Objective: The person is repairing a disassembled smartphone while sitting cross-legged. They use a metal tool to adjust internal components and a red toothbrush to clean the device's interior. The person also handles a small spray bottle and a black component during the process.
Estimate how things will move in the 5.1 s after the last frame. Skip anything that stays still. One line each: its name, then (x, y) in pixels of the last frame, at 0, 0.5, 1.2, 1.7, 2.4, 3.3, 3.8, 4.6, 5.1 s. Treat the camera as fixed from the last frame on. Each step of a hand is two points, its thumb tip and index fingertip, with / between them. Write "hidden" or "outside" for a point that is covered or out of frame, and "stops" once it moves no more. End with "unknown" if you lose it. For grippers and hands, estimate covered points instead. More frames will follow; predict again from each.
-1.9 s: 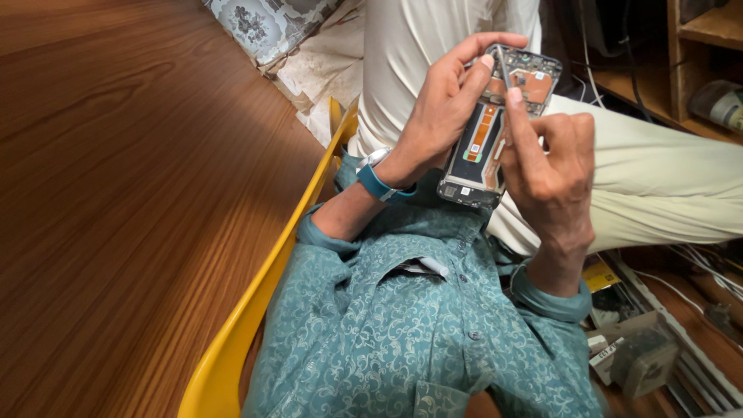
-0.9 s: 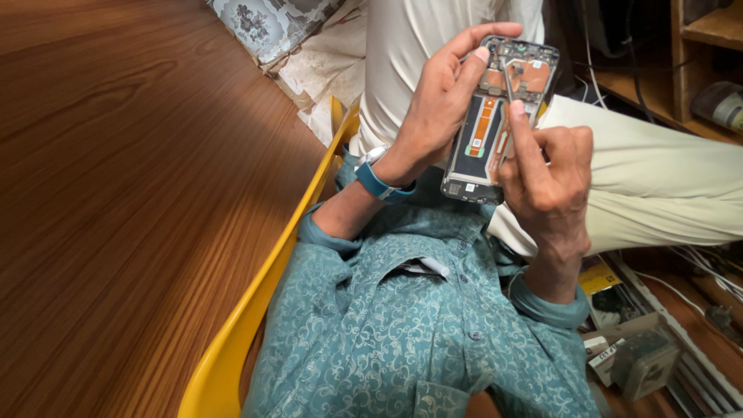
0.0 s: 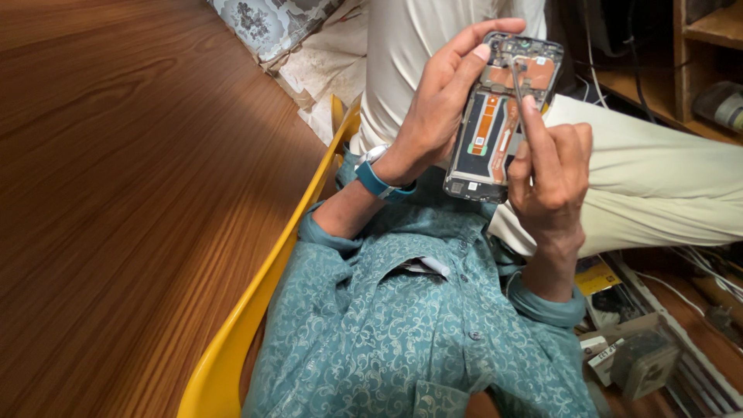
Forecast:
metal tweezers: (518, 91) (528, 93) (501, 83) (577, 105) (523, 97) (525, 97) (531, 100) (523, 96) (523, 98)
left hand: (486, 48)/(517, 31) (482, 49)/(515, 30) (484, 50)/(514, 31) (492, 55)/(512, 25) (506, 71)/(510, 36) stops
right hand: (528, 143)/(528, 99) (534, 145)/(540, 101) (508, 138)/(506, 96) (564, 151)/(589, 114) (525, 147)/(531, 107) (524, 152)/(536, 108) (531, 157)/(538, 113) (526, 153)/(532, 107) (525, 151)/(531, 109)

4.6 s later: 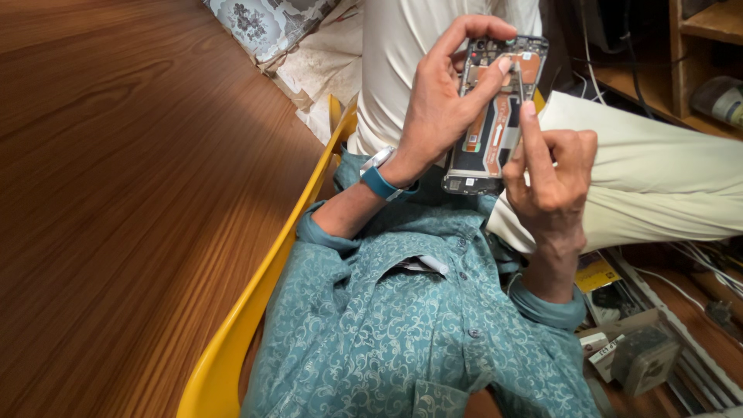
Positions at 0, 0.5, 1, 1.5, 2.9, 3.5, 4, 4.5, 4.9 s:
disassembled smartphone: (493, 117) (494, 115) (492, 112) (493, 111) (499, 126) (501, 135) stops
metal tweezers: (521, 94) (520, 96) (517, 94) (515, 97) hidden (543, 107) (562, 87) (575, 73) (570, 64)
left hand: (508, 66)/(507, 40) (508, 65)/(506, 39) (505, 62)/(502, 40) (506, 61)/(502, 38) (494, 58)/(520, 47) (503, 71)/(537, 54) (512, 76)/(538, 70) (512, 76)/(543, 61) (511, 76)/(536, 58)
right hand: (524, 151)/(530, 105) (523, 149)/(529, 107) (524, 148)/(524, 105) (520, 153)/(523, 109) (572, 122)/(589, 84) (543, 103)/(545, 90) (554, 83)/(560, 84) (554, 83)/(556, 74) (546, 86)/(544, 77)

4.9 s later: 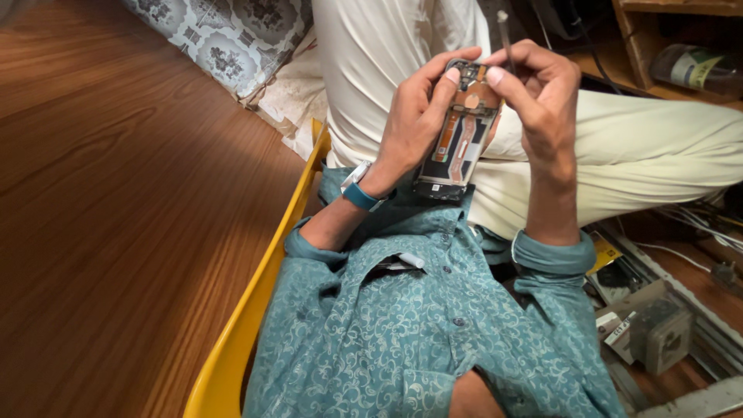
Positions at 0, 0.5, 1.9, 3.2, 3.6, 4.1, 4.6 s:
disassembled smartphone: (460, 130) (460, 128) (459, 129) (460, 99) (437, 89) (430, 94) (429, 95)
metal tweezers: (509, 50) (503, 39) (503, 42) (521, 65) (497, 69) (471, 81) (462, 75)
left hand: (455, 70)/(476, 50) (452, 71)/(470, 48) (464, 82)/(473, 47) (424, 42)/(459, 23) (422, 59)/(429, 38) (429, 61)/(426, 43) (428, 62)/(424, 43)
right hand: (490, 74)/(488, 66) (481, 78)/(482, 68) (485, 68)/(483, 67) (489, 86)/(495, 70) (503, 91)/(504, 60) (488, 100)/(481, 80) (489, 98)/(475, 78)

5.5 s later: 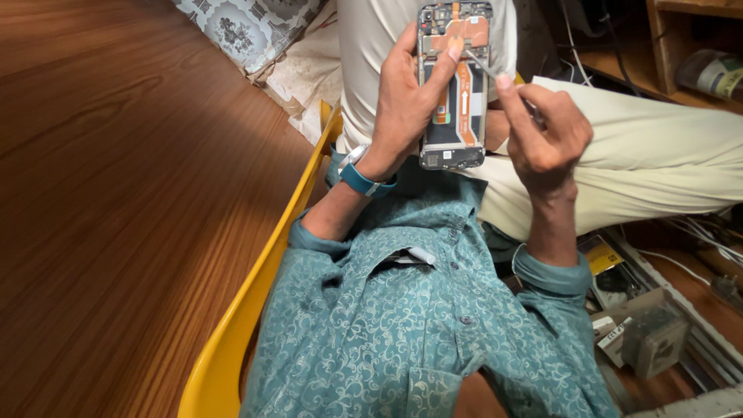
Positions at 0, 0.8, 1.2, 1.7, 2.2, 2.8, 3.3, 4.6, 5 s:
disassembled smartphone: (455, 87) (455, 87) (456, 86) (459, 85) (484, 89) (502, 94) (488, 102) (475, 117) (483, 116)
metal tweezers: (491, 73) (504, 71) (503, 71) (530, 60) (560, 48) (583, 45) (577, 55) (537, 48) (552, 39)
left hand: (457, 50)/(457, 28) (458, 49)/(458, 30) (458, 47)/(458, 27) (459, 48)/(462, 23) (472, 72)/(474, 20) (486, 68)/(501, 39) (486, 71)/(491, 40) (491, 82)/(479, 63) (495, 82)/(487, 64)
right hand: (511, 95)/(503, 77) (528, 94)/(516, 71) (527, 95)/(514, 72) (544, 85)/(545, 63) (520, 66)/(522, 56) (527, 66)/(544, 52) (535, 83)/(546, 55) (513, 56)/(513, 63) (519, 63)/(522, 66)

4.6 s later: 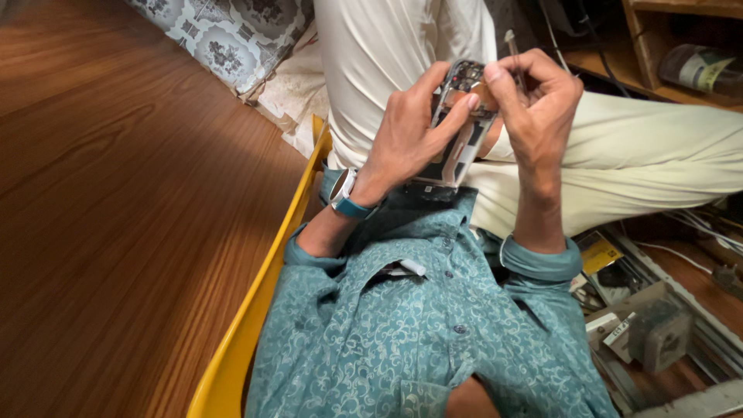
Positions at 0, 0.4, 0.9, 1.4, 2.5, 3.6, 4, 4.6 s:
disassembled smartphone: (460, 130) (467, 129) (464, 133) (467, 130) (471, 98) (444, 116) (447, 160) (450, 162)
metal tweezers: (515, 60) (528, 52) (513, 59) (518, 49) (528, 114) (464, 60) (499, 96) (500, 91)
left hand: (472, 97)/(460, 79) (475, 97)/(467, 79) (463, 77)/(460, 93) (452, 75)/(467, 80) (417, 54)/(462, 16) (419, 55)/(456, 18) (444, 91)/(498, 74) (455, 94)/(508, 71)
right hand: (493, 70)/(494, 75) (499, 77)/(502, 79) (487, 77)/(487, 79) (496, 78)/(488, 79) (493, 128)/(507, 105) (503, 82)/(474, 56) (543, 107)/(512, 92) (553, 98)/(515, 80)

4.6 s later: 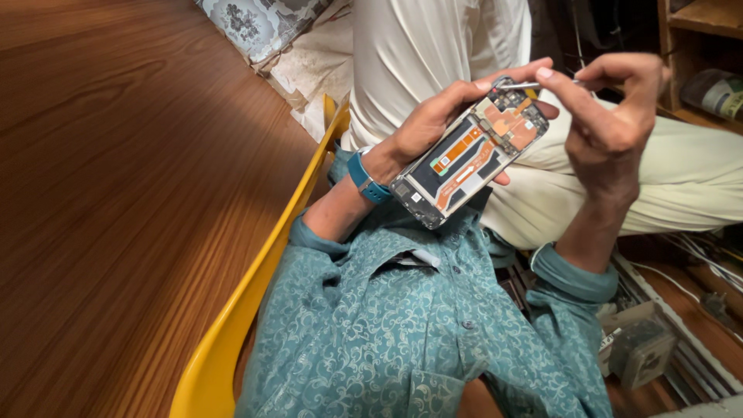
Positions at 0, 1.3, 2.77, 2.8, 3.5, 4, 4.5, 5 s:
metal tweezers: (528, 86) (524, 71) (515, 82) (515, 82) (510, 84) (506, 82) (510, 78) (507, 84)
left hand: (487, 81)/(543, 65) (484, 75)/(505, 92) (485, 77)/(505, 93) (485, 78)/(505, 94) (480, 76)/(498, 95) (482, 76)/(499, 95) (482, 75)/(496, 97) (478, 71)/(509, 79)
right hand: (581, 100)/(548, 75) (554, 89)/(542, 62) (553, 99)/(531, 83) (553, 99)/(531, 83) (550, 106)/(526, 88) (552, 107)/(525, 84) (553, 103)/(528, 82) (552, 114)/(522, 87)

